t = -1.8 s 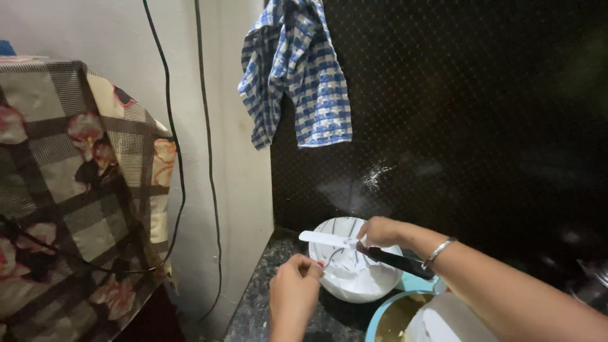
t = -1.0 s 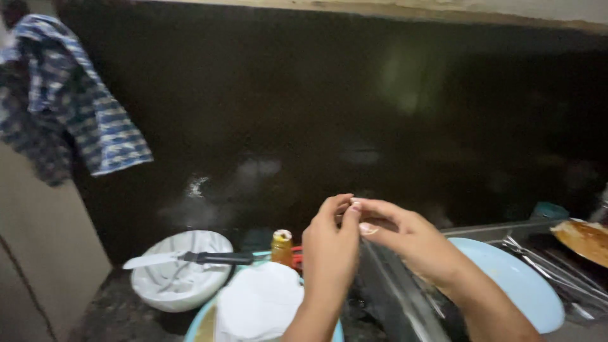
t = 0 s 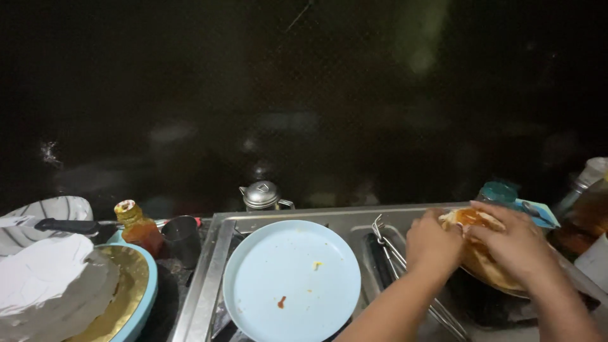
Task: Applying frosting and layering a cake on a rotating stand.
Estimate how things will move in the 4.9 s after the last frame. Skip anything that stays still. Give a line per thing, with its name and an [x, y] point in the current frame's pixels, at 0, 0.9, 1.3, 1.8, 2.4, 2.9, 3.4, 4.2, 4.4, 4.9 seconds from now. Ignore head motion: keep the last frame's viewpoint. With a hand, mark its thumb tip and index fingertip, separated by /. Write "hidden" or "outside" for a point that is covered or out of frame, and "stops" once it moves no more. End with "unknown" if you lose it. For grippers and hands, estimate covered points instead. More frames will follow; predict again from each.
steel plate with sponge base: [485, 252] [416, 255] [307, 252] [283, 259] [261, 219] [262, 218] [225, 211] [304, 227] [321, 218] [434, 234]
brown-crusted sponge layer: [478, 233] [421, 224] [302, 227] [268, 235] [271, 245] [320, 243] [314, 260] [297, 271] stops
pale sponge layer: [483, 268] [393, 276] [168, 310] [136, 319] outside [240, 294] [241, 293] [247, 289] [249, 288] [254, 284]
left hand: [456, 224]/[441, 212] [373, 214]/[365, 207] [258, 217]/[256, 208] [224, 225]/[224, 214] [231, 220]/[234, 214] [233, 213]/[235, 207] [184, 205]/[184, 197] [262, 216]/[256, 204] [277, 208]/[272, 200] [383, 194]/[368, 197]
right hand: [465, 228]/[472, 206] [444, 213]/[454, 201] [340, 211]/[354, 190] [307, 218]/[316, 211] [307, 217]/[305, 217] [349, 220]/[343, 224] [344, 232]/[344, 238] [334, 224]/[350, 209] [355, 206]/[366, 200] [471, 227]/[468, 217]

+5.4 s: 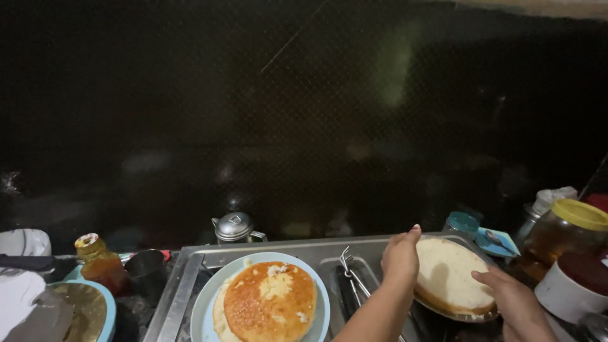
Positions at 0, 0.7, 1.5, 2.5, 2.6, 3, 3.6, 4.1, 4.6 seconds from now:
steel plate with sponge base: [453, 277] [442, 270] stops
brown-crusted sponge layer: [270, 301] [270, 301] [280, 264] [212, 276] [215, 279] [220, 281] [227, 276] [302, 277] [310, 287]
pale sponge layer: [222, 314] [222, 314] [222, 314] [301, 290] [301, 291] [289, 290] [314, 281] [329, 294] [329, 294]
left hand: [415, 228]/[407, 237] [323, 215]/[320, 215] [269, 222]/[268, 237] [193, 241]/[213, 239] [195, 243]/[215, 241] [196, 252]/[218, 246] [200, 250]/[220, 241] [271, 241]/[293, 237] [281, 239]/[279, 235]
right hand: [478, 271]/[492, 275] [363, 255]/[368, 239] [305, 242]/[306, 234] [315, 278]/[332, 265] [311, 277]/[325, 269] [309, 264]/[313, 264] [321, 272]/[323, 250] [331, 251]/[333, 248] [328, 259]/[342, 243]

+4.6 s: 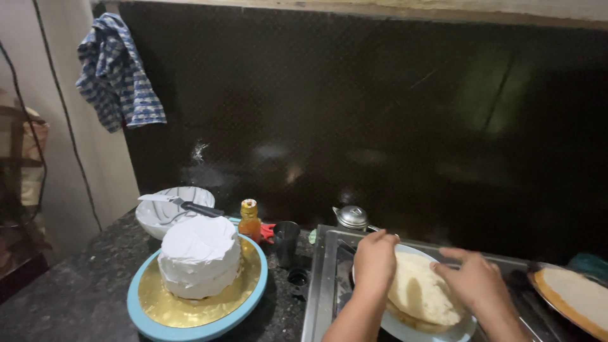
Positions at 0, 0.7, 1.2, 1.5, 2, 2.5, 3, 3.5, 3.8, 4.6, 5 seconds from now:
orange syrup bottle: [250, 221] [250, 221] [250, 221] [258, 209] [195, 159] [134, 162] [213, 187] [205, 204] [198, 197] [201, 199] [196, 197]
brown-crusted sponge layer: [423, 288] [375, 251] hidden hidden hidden hidden hidden hidden hidden hidden hidden
left hand: [393, 236]/[386, 234] [277, 190]/[288, 168] [250, 186]/[259, 171] [252, 193]/[261, 180] [261, 204]/[253, 170] [241, 182]/[234, 168] [218, 187]/[217, 175] [182, 179]/[202, 187] stops
right hand: [430, 269]/[445, 257] [299, 201]/[306, 185] [279, 220]/[296, 196] [281, 226]/[288, 214] [261, 181]/[277, 168] [273, 189]/[278, 184] [299, 193]/[303, 191] [278, 212]/[302, 194] [274, 206]/[302, 187] stops

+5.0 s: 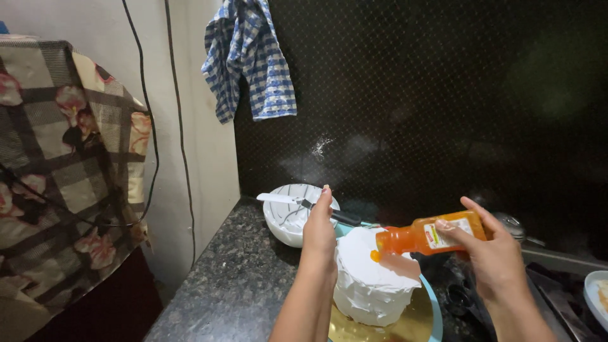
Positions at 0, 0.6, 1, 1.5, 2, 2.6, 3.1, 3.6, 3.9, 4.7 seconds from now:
orange syrup bottle: [434, 235] [432, 232] [434, 234] [436, 233] [434, 231] [440, 230] [448, 228] [441, 219] [413, 205] [261, 241]
left hand: [327, 191]/[330, 195] [325, 193]/[328, 195] [324, 194]/[329, 196] [326, 195]/[332, 198] [328, 192]/[333, 199] [332, 193]/[336, 200] [329, 195]/[336, 200] [353, 200]/[355, 200] [443, 222]/[403, 200] [289, 259]/[257, 244]
right hand: [441, 228]/[461, 202] [438, 224]/[457, 198] [439, 226]/[458, 199] [441, 225]/[460, 194] [437, 222]/[456, 190] [449, 221]/[467, 195] [465, 219]/[477, 209] [465, 219]/[437, 219] [442, 220]/[420, 215] [344, 217]/[345, 201]

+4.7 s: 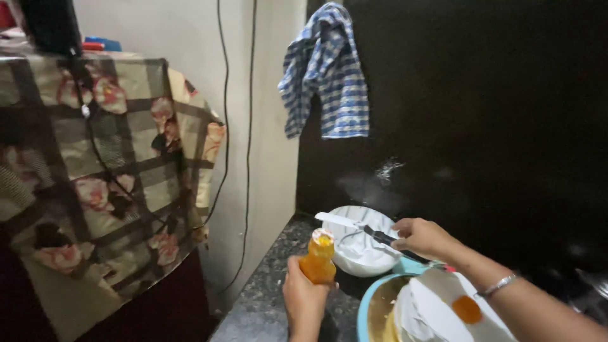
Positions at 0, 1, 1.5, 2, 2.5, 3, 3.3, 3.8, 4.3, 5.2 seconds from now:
black-handled icing spatula: [370, 231] [406, 241] [458, 253] [484, 287] [478, 301] [477, 306] [482, 299] [468, 318] [479, 303] [487, 311]
orange syrup bottle: [318, 259] [303, 266] [304, 250] stops
frosted cake on blue turntable: [445, 312] [445, 312] [445, 312] [425, 309] [427, 307] [424, 307] [423, 309] [425, 305] [429, 308] [427, 310]
left hand: [335, 281]/[304, 260] [311, 294]/[289, 284] [341, 295]/[339, 303] [341, 289]/[332, 306] [349, 294]/[336, 312] [351, 296]/[324, 303] [351, 294]/[332, 306] [349, 285]/[336, 300] [355, 292]/[338, 313] [356, 277]/[332, 294]
right hand: [394, 245]/[394, 228] [433, 248]/[415, 235] [492, 262]/[469, 250] [525, 315]/[494, 290] [519, 335]/[483, 306] outside/[484, 310] [517, 332]/[485, 301] outside/[476, 319] [536, 341]/[484, 304] outside/[493, 312]

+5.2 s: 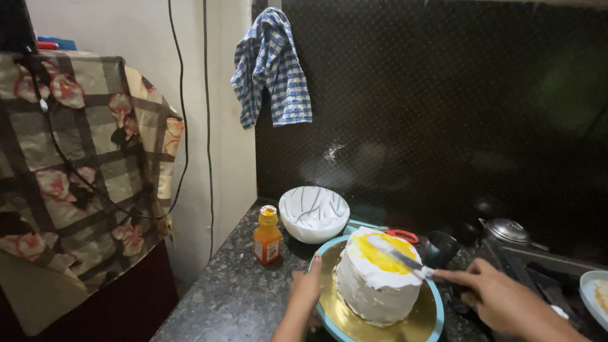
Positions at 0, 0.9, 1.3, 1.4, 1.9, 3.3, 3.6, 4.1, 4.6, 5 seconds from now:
black-handled icing spatula: [426, 273] [411, 282] [394, 243] [380, 216] [321, 201] [323, 194] stops
frosted cake on blue turntable: [378, 278] [377, 277] [374, 256] stops
left hand: [319, 257]/[300, 276] [312, 251]/[307, 271] [298, 230]/[307, 251] [288, 212]/[298, 229] [251, 148]/[282, 157] [485, 166]/[498, 188] [607, 234]/[589, 255] outside/[570, 270] outside/[572, 278] [602, 254]/[602, 282]
right hand: [468, 301]/[434, 273] [465, 305]/[424, 283] [423, 260]/[405, 245] [401, 231]/[389, 223] [330, 214]/[325, 200] [514, 198]/[506, 188] outside outside outside outside

